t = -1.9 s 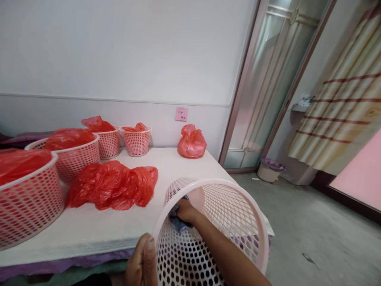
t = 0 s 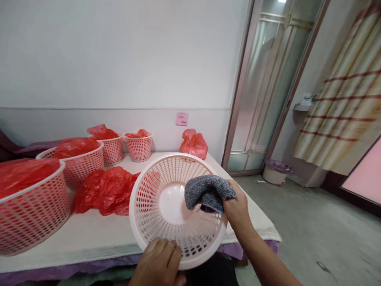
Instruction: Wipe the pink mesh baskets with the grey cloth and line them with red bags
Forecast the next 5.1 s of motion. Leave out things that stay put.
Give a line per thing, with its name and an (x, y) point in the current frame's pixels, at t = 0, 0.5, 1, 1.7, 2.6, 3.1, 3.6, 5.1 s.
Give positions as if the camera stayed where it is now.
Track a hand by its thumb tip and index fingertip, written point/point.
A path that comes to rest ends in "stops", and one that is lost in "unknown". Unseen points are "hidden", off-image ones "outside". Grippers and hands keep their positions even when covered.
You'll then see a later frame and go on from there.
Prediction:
empty pink mesh basket: (177, 210) (166, 201) (180, 209) (177, 210) (182, 197) (171, 216) hidden (172, 205)
grey cloth: (208, 194) (231, 186) (182, 214) (207, 192) (189, 221) (206, 211) (210, 207) (189, 235)
left hand: (176, 264)/(182, 253) (162, 216)/(162, 223) (176, 213)/(179, 214) (167, 198)/(171, 202) (175, 186)/(178, 191) (194, 264)/(190, 235) unknown
right hand: (220, 187)/(216, 185) (239, 187)/(239, 185) (181, 241)/(176, 210) (206, 207)/(201, 192) (178, 249)/(185, 216) (200, 230)/(198, 206) (210, 214)/(207, 204) (180, 249)/(190, 226)

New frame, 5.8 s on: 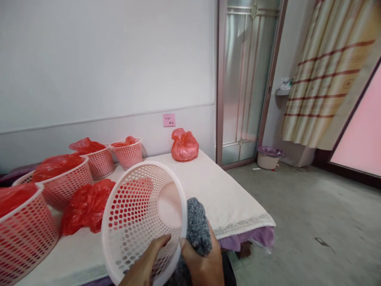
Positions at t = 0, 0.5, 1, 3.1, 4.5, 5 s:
empty pink mesh basket: (148, 218) (153, 214) (159, 210) (149, 216) (156, 215) (163, 208)
grey cloth: (196, 229) (195, 217) (162, 234) (192, 214) (179, 231) (197, 210)
right hand: (185, 234)/(192, 214) (194, 227)/(192, 208) (160, 245)/(153, 244) (182, 231)/(187, 210) (167, 247)/(174, 222) (192, 220)/(194, 202)

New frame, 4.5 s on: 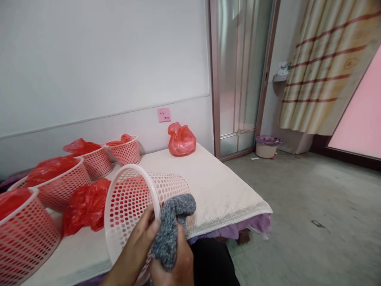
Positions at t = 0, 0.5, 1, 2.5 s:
empty pink mesh basket: (146, 213) (154, 205) (161, 198) (146, 196)
grey cloth: (171, 226) (191, 204) (161, 226) (154, 242)
right hand: (159, 243)/(167, 218) (186, 215)/(188, 197) (156, 243)/(156, 218) (152, 254)/(145, 243)

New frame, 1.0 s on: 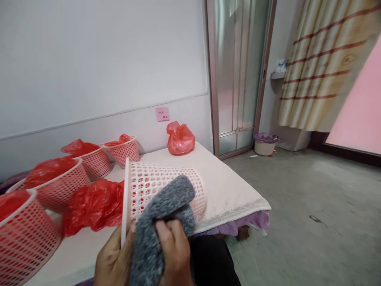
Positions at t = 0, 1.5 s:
empty pink mesh basket: (160, 197) (144, 195)
grey cloth: (160, 225) (153, 240)
left hand: (138, 229)/(136, 222) (123, 204)/(131, 192)
right hand: (155, 241)/(155, 217) (151, 252)/(144, 242)

